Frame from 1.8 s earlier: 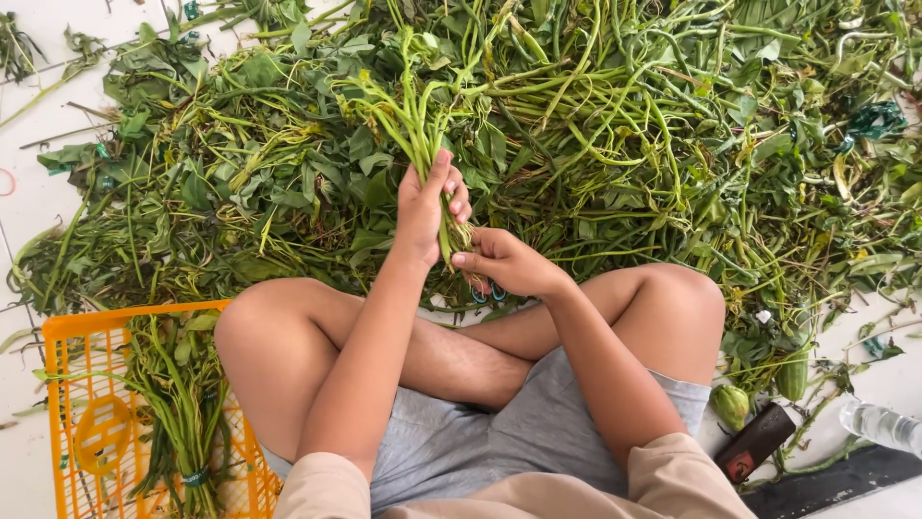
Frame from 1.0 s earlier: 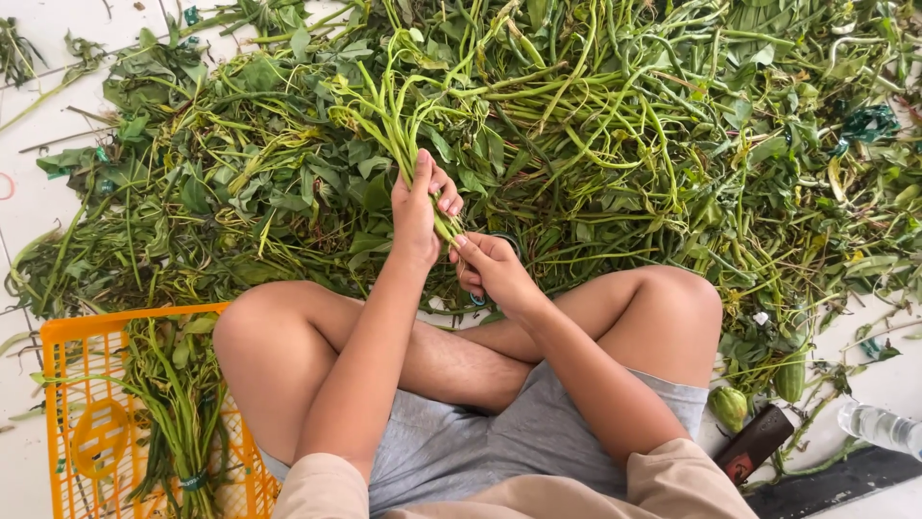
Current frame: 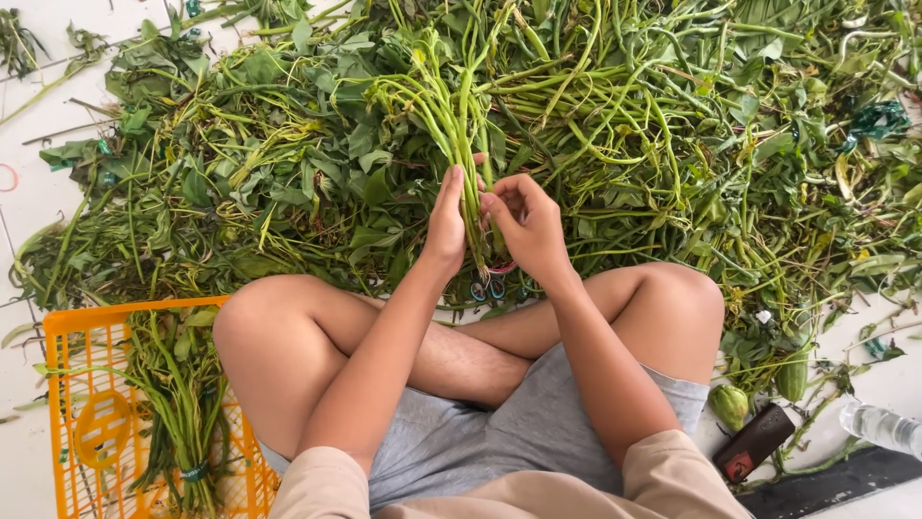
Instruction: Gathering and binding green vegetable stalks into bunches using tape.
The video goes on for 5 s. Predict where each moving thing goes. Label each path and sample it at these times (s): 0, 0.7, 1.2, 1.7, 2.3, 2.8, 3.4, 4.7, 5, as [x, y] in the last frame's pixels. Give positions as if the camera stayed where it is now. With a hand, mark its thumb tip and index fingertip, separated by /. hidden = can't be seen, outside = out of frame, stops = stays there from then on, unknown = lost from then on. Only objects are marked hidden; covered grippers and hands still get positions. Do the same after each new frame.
bunch of green vegetable stalks: [458, 148] [450, 154] [465, 154] [459, 154] [468, 153] [372, 123] [376, 136] [440, 151] [445, 152]
roll of green printed tape: [498, 252] [498, 252] [498, 252] [498, 252] [498, 252] [497, 251] [516, 179] [485, 186] [496, 194]
left hand: [455, 167]/[478, 156] [455, 167]/[463, 162] [474, 171]/[497, 175] [464, 169]/[480, 163] [482, 170]/[495, 190] [386, 121]/[406, 138] [417, 147]/[401, 96] [457, 162]/[472, 138] [460, 166]/[479, 153]
right hand: [483, 199]/[488, 198] [469, 242]/[479, 239] [476, 204]/[489, 194] [480, 216]/[486, 211] [482, 210]/[488, 200] [505, 242]/[510, 239] [539, 177]/[546, 171] [502, 220]/[482, 203] [513, 217]/[497, 189]

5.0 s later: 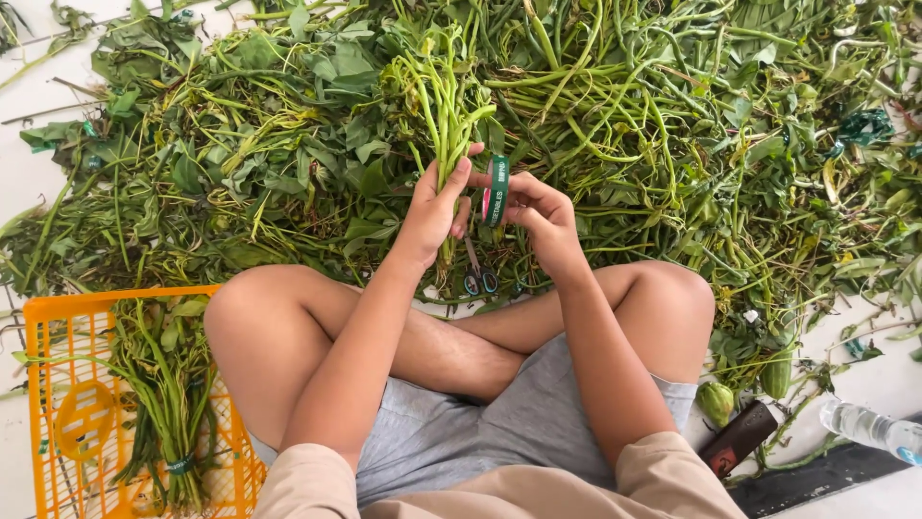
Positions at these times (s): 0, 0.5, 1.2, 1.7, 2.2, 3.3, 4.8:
bunch of green vegetable stalks: [445, 147] [443, 148] [444, 151] [439, 148] [437, 145] [421, 151] [438, 154]
roll of green printed tape: [496, 190] [497, 190] [494, 192] [493, 193] [488, 190] [469, 185] [482, 183]
left hand: [460, 161]/[478, 149] [457, 159]/[477, 150] [460, 162]/[477, 158] [451, 157]/[474, 152] [452, 158]/[468, 151] [462, 172]/[448, 160] [486, 183]/[465, 167]
right hand: [511, 214]/[496, 186] [521, 205]/[501, 185] [517, 212]/[493, 188] [518, 212]/[491, 189] [509, 219]/[480, 200] [480, 211]/[476, 213] [489, 195]/[487, 213]

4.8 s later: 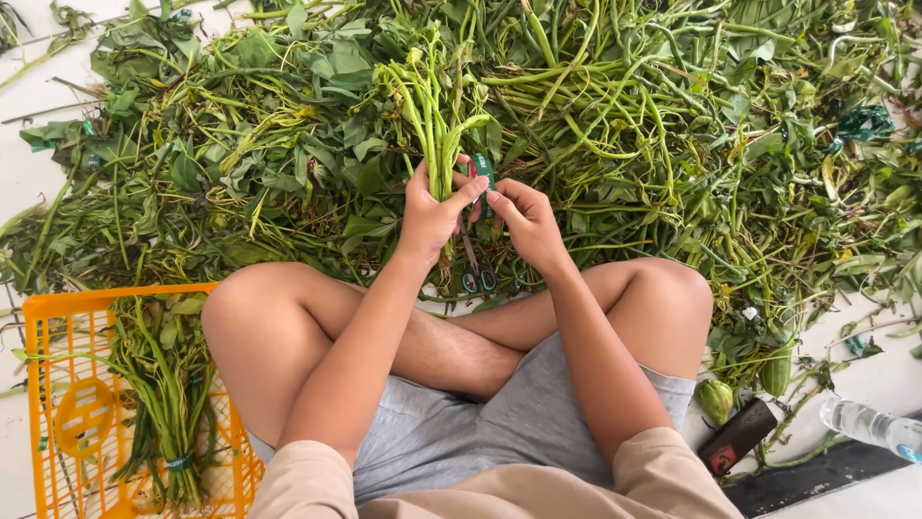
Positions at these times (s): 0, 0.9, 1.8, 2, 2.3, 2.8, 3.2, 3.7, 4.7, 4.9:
left hand: [485, 181]/[465, 166] [486, 184]/[463, 177] [482, 185]/[452, 185] [483, 184]/[451, 184] [482, 185]/[453, 184] [484, 184]/[455, 183] [486, 186]/[468, 187] stops
right hand: [489, 193]/[486, 212] [486, 200]/[486, 214] [489, 205]/[486, 216] [489, 205]/[487, 216] [490, 204]/[486, 216] [491, 200]/[485, 213] [489, 205]/[487, 217] [488, 207]/[483, 221] [492, 191]/[494, 186] [494, 189]/[493, 189]

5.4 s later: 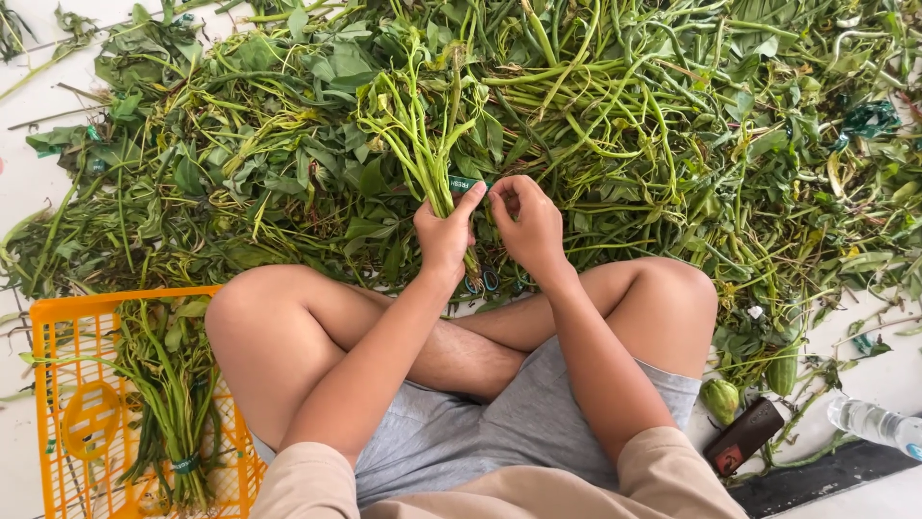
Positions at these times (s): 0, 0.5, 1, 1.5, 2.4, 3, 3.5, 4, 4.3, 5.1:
right hand: [495, 195]/[495, 199] [499, 198]/[497, 200] [498, 200]/[499, 201] [507, 195]/[501, 194] [493, 198]/[496, 201] [494, 195]/[498, 203] [496, 195]/[501, 202] [506, 199]/[509, 202] [517, 190]/[501, 182] [492, 193]/[492, 194]

